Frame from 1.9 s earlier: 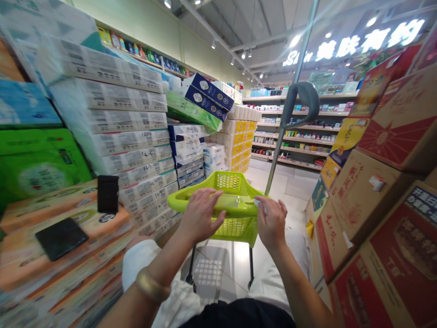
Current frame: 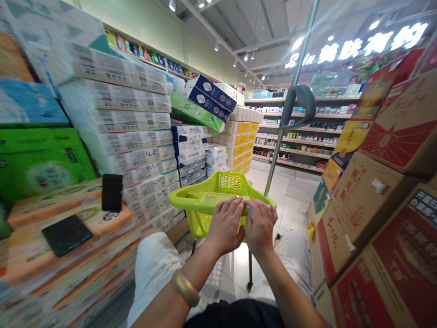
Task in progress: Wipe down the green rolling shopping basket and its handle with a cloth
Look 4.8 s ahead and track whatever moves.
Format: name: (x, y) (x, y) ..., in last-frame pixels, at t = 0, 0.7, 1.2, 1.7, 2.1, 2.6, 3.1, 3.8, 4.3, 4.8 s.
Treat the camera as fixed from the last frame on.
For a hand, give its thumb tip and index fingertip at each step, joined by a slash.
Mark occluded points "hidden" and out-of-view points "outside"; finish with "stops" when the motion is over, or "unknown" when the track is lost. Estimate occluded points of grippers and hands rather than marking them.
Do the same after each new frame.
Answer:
small white cloth: (249, 207) (266, 203) (264, 205) (260, 205) (264, 203) (262, 204) (254, 209) (252, 211) (254, 212) (241, 216)
left hand: (242, 227)/(248, 203) (242, 228)/(249, 204) (242, 228)/(248, 204) (242, 228)/(247, 204) (241, 228)/(247, 204) (240, 228)/(246, 205) (240, 228)/(245, 205) (229, 222)/(232, 208) (221, 209)/(224, 206) (235, 199)/(237, 201)
right hand: (255, 210)/(247, 202) (265, 206)/(259, 200) (262, 206)/(256, 200) (260, 207)/(253, 200) (263, 205)/(257, 199) (262, 206)/(256, 199) (257, 209)/(250, 203) (253, 212)/(246, 209) (256, 213)/(248, 212) (238, 221)/(231, 213)

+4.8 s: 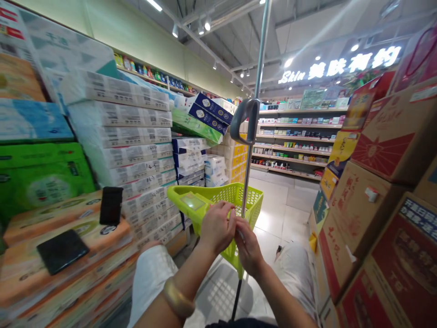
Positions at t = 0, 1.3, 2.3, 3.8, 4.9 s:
small white cloth: (239, 228) (245, 182) (241, 192) (238, 191) (242, 127)
left hand: (233, 211)/(235, 212) (233, 223)/(236, 214) (230, 224)/(234, 215) (227, 223)/(231, 220) (216, 129)/(223, 129)
right hand: (236, 233)/(229, 225) (248, 171)/(242, 172) (239, 195)/(246, 179) (238, 195)/(236, 186) (241, 128)/(248, 109)

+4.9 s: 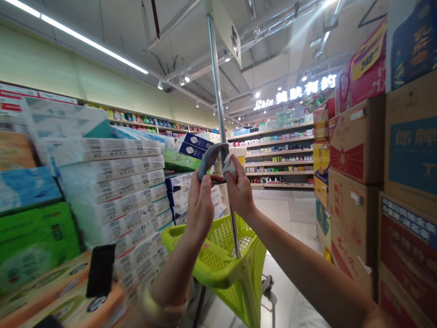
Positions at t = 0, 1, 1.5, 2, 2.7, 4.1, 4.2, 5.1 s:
small white cloth: (229, 166) (203, 173) (211, 185) (234, 154) (228, 163) (225, 256) stops
left hand: (208, 176)/(214, 172) (193, 169)/(200, 168) (205, 169)/(207, 167) (214, 174)/(209, 170) (207, 176)/(202, 168) (216, 261)/(220, 240) (218, 262)/(220, 241) (215, 261)/(220, 247)
right hand: (228, 167)/(231, 150) (210, 178)/(195, 176) (216, 193)/(205, 194) (235, 158)/(224, 152) (221, 150)/(214, 153) (228, 262)/(219, 256) (230, 262)/(221, 253) (231, 260)/(222, 257)

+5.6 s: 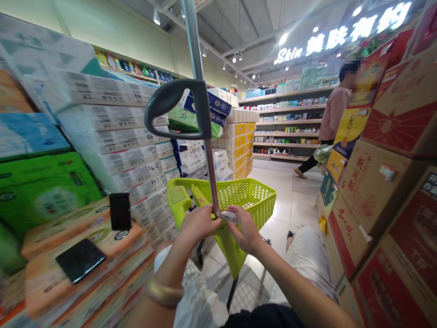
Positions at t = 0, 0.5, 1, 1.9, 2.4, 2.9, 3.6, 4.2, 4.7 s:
green rolling shopping basket: (227, 209) (228, 210) (228, 208) (230, 210) (230, 210) (232, 211) (236, 213) stops
right hand: (230, 224)/(228, 209) (225, 214)/(223, 215) (233, 206)/(228, 206) (228, 221)/(219, 211) (229, 220)/(220, 214) (232, 220)/(224, 214) (230, 215)/(222, 216) (223, 218)/(216, 216) (226, 222)/(219, 217)

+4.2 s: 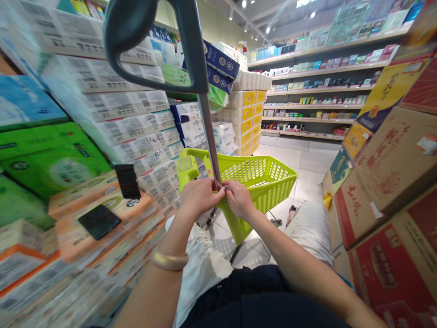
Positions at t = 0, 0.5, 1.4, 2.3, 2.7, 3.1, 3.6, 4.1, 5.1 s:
small white cloth: (225, 186) (228, 192) (226, 192) (224, 191) (222, 190) (229, 188) (230, 191) (232, 193) (233, 201)
left hand: (224, 188)/(217, 190) (224, 192)/(218, 193) (222, 193)/(217, 194) (221, 192)/(216, 193) (218, 191)/(213, 193) (207, 180)/(203, 170) (233, 199)/(237, 182) (228, 198)/(227, 190) (228, 202)/(228, 186)
right hand: (227, 190)/(219, 188) (230, 194)/(223, 189) (227, 194)/(220, 189) (226, 192)/(219, 189) (226, 192)/(220, 187) (231, 192)/(225, 188) (234, 195)/(231, 185) (234, 198)/(228, 188) (234, 206)/(227, 198)

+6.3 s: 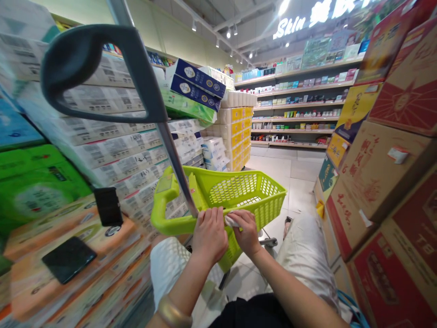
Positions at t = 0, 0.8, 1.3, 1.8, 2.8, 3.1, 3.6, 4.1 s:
small white cloth: (232, 221) (257, 211) (241, 218) (227, 227) (227, 214) (239, 206) (233, 210) (226, 210)
left hand: (222, 227)/(223, 209) (222, 228)/(223, 210) (221, 228)/(223, 209) (221, 227)/(222, 210) (221, 229)/(223, 206) (219, 231)/(222, 207) (218, 231)/(222, 208) (212, 229)/(216, 207)
right hand: (234, 222)/(227, 217) (258, 213)/(252, 207) (245, 218)/(237, 213) (224, 227)/(216, 220) (225, 219)/(220, 211) (240, 210)/(233, 204) (237, 214)/(227, 207) (233, 214)/(224, 207)

